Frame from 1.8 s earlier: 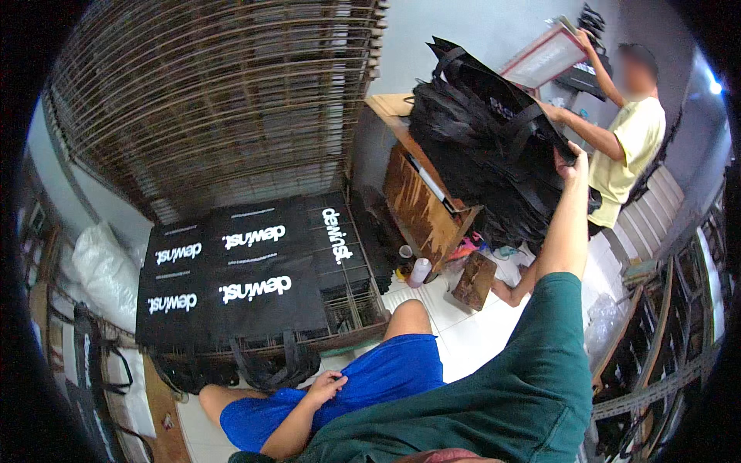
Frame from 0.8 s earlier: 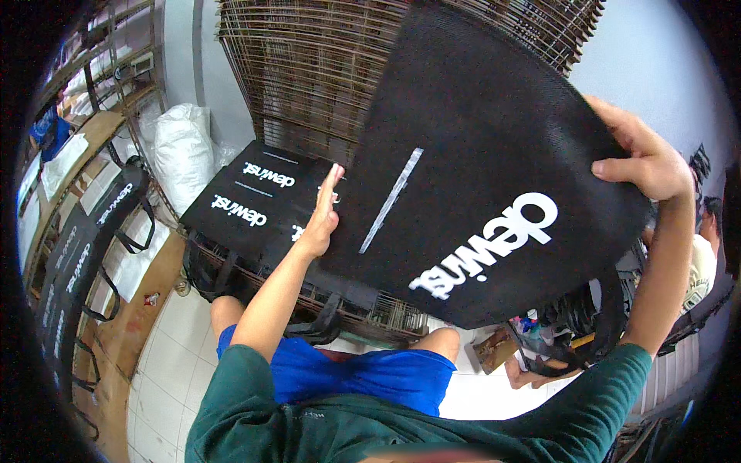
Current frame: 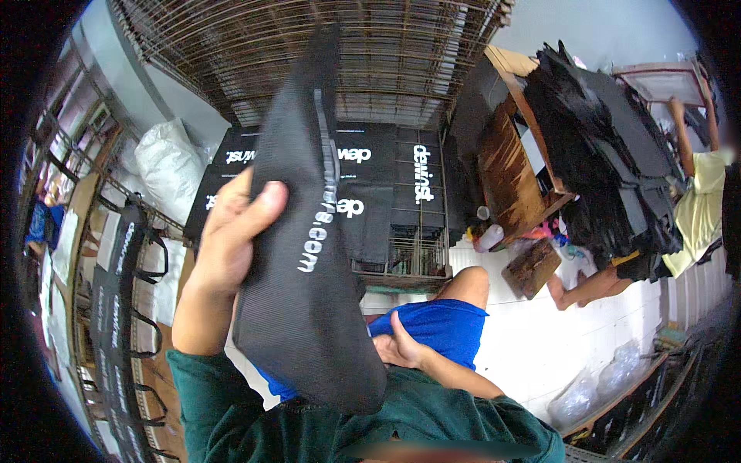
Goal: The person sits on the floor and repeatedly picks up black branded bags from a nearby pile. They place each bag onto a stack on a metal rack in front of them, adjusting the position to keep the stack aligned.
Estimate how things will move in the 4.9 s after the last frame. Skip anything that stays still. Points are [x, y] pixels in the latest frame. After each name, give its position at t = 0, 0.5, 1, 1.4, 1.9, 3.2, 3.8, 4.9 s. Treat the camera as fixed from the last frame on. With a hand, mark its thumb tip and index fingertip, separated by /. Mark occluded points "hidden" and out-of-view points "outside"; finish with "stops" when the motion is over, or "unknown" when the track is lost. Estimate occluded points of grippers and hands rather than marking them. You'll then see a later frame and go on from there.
black dewinst tote bag: [307, 255] [341, 256] [432, 178] [426, 177] [421, 174] [421, 175] [416, 171] [416, 171]
hinged wire rack shelf: [347, 46] [347, 46] [347, 46] [347, 46] [347, 46] [347, 46] [358, 28] [349, 186]
left hand: [279, 184]/[302, 169] [281, 239]/[287, 164] [387, 190]/[385, 175] [379, 210]/[375, 198] [372, 204]/[369, 197] [328, 23]/[321, 26] [346, 2]/outside [268, 155]/[284, 163]
right hand: [397, 313]/[357, 353] [441, 299]/[436, 268] [485, 225]/[495, 214] [471, 212]/[480, 203] [471, 212]/[477, 205] [478, 210]/[486, 211] [490, 259]/[494, 254] [696, 207]/[668, 194]

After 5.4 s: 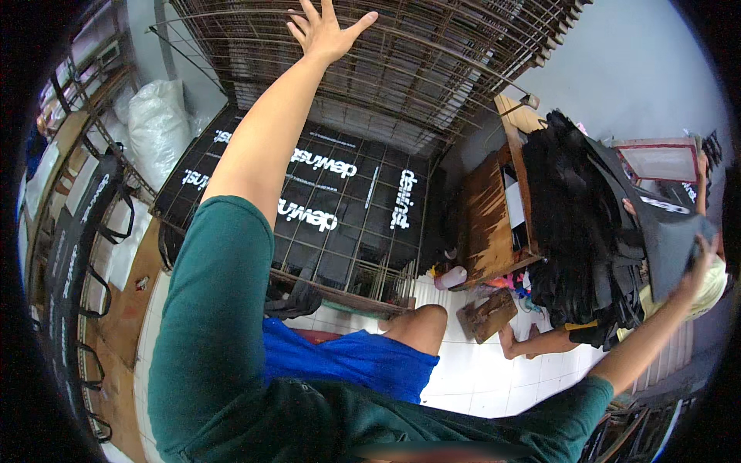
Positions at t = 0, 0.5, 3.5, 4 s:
black dewinst tote bag: [660, 226] [660, 291] [248, 135] [248, 135]
hinged wire rack shelf: [347, 64] [350, 65] [292, 81] [325, 73]
left hand: [375, 14]/outside [278, 46]/outside [259, 48]/[262, 11] [260, 62]/[273, 4]
right hand: [705, 247]/[708, 235] [675, 173]/[644, 45] [301, 176]/[304, 160] [437, 305]/[444, 291]

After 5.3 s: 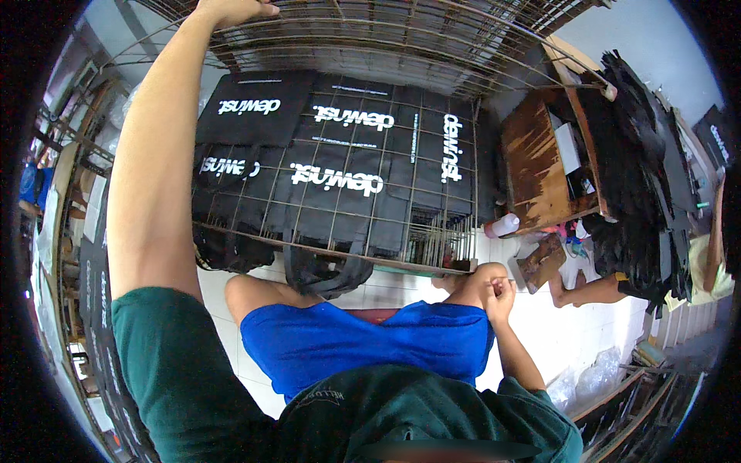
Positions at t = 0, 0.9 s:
hinged wire rack shelf: [359, 29] [392, 5]
left hand: [274, 11]/[258, 1] [259, 1]/outside
right hand: [491, 285]/[494, 285] [709, 256]/[688, 238]

